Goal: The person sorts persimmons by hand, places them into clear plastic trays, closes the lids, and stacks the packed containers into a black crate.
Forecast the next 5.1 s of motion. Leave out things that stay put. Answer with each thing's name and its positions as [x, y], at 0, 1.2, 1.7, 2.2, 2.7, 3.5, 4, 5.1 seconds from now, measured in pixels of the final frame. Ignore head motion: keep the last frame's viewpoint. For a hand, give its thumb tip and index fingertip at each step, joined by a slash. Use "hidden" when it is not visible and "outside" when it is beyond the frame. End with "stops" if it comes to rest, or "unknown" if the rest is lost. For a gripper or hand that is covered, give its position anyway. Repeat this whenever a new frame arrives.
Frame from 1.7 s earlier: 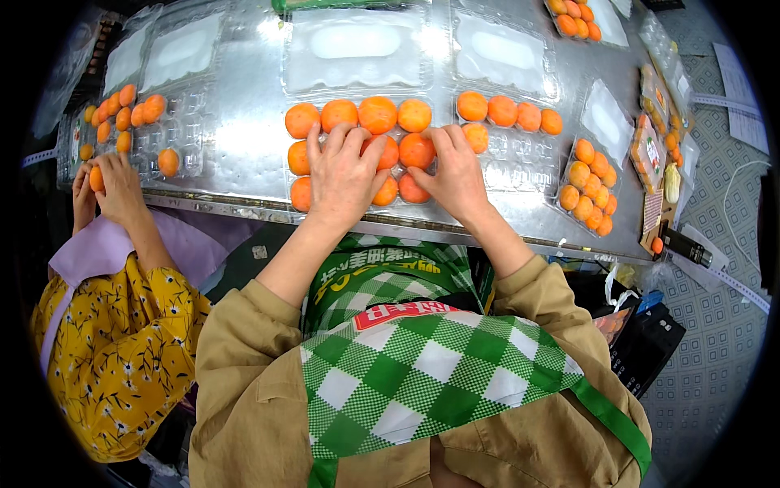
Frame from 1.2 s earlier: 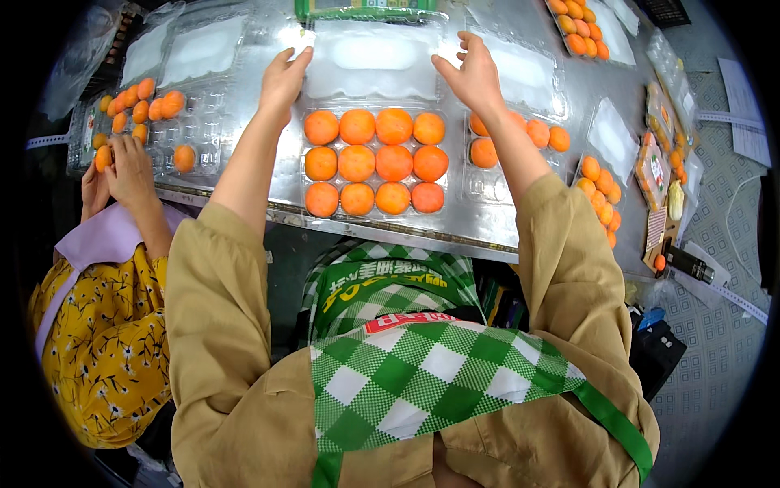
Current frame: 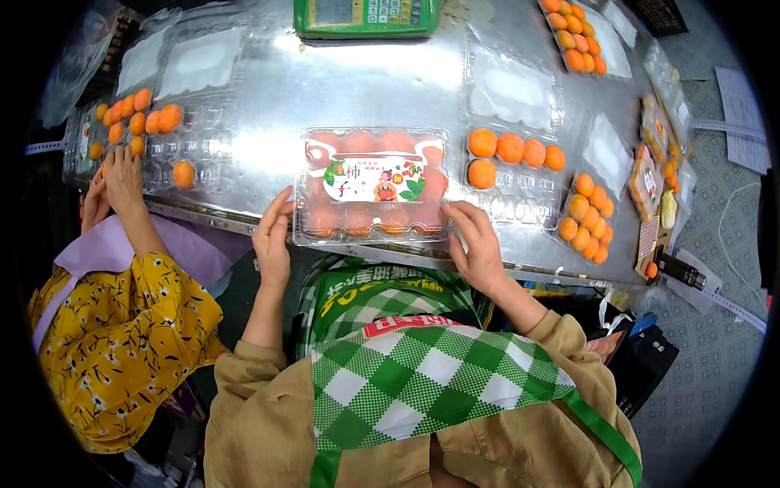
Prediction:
clear clamshell box of twelve persimmons: [372, 183] [377, 182] [371, 181] [372, 179] [351, 142] stops
left hand: [286, 215]/[288, 189] [302, 208]/[296, 185] [293, 195]/[296, 179] [300, 192]/[302, 180] [283, 156]/[286, 159] [284, 159]/[279, 167] [281, 156]/[277, 166] [310, 216]/[314, 214]
right hand: [459, 233]/[453, 203] [462, 219]/[457, 223] [448, 206]/[441, 219] [444, 198]/[444, 186] [420, 159]/[422, 169] [415, 164]/[421, 172] [416, 161]/[420, 168] [384, 203]/[380, 215]

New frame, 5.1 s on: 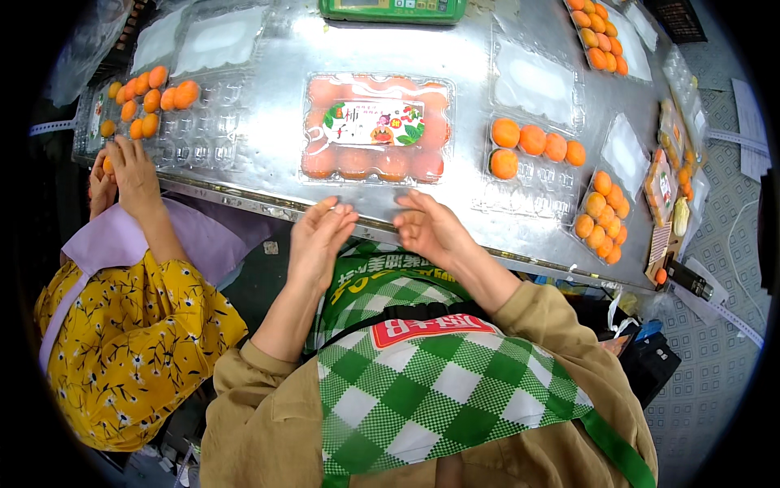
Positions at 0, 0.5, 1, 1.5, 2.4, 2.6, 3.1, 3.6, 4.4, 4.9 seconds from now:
clear clamshell box of twelve persimmons: [377, 128] [377, 127] [378, 127] [366, 127] [591, 408] [578, 416] [566, 379] [570, 382] [583, 384] hidden
clear clamshell tray with five persimmons: [535, 150] [535, 150] [535, 150] [535, 150] [535, 150] [535, 150] [535, 150] [535, 150] [535, 150] [519, 146]
left hand: [334, 201]/[338, 200] [336, 174]/[342, 174] [345, 192]/[353, 192] [369, 72]/[354, 79] [573, 396]/[577, 377] [563, 406]/[568, 391] [563, 371]/[561, 358] [571, 375]/[570, 362] [532, 268]/[528, 254] [468, 192]/[455, 160]
right hand: [411, 192]/[405, 203] [409, 176]/[408, 185] [408, 176]/[403, 187] [402, 159]/[390, 167] [594, 418]/[600, 406] [572, 418]/[581, 411] [561, 380]/[569, 371] [571, 382]/[583, 378] [617, 362]/[627, 361] [579, 242]/[593, 229]

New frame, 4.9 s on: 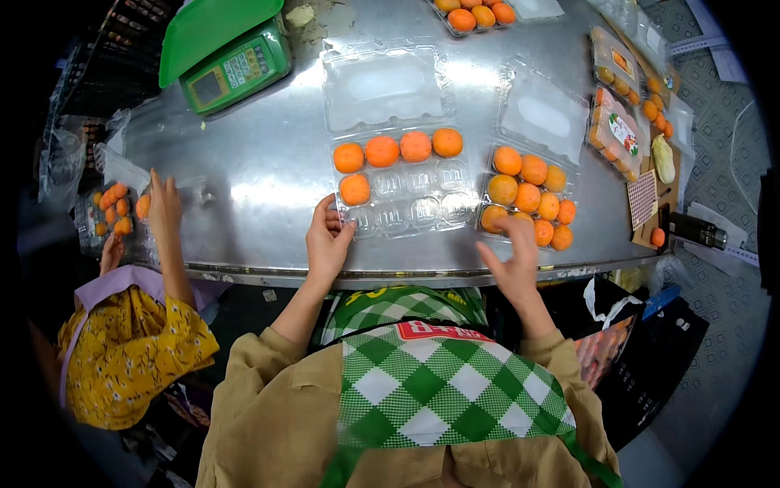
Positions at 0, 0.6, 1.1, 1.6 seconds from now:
left hand: [353, 225]/[334, 198] [337, 192]/[329, 164] [338, 173]/[353, 144] [340, 173]/[354, 144]
right hand: [486, 244]/[497, 225] [389, 176]/[382, 132] [387, 171]/[379, 137] [385, 168]/[378, 137]

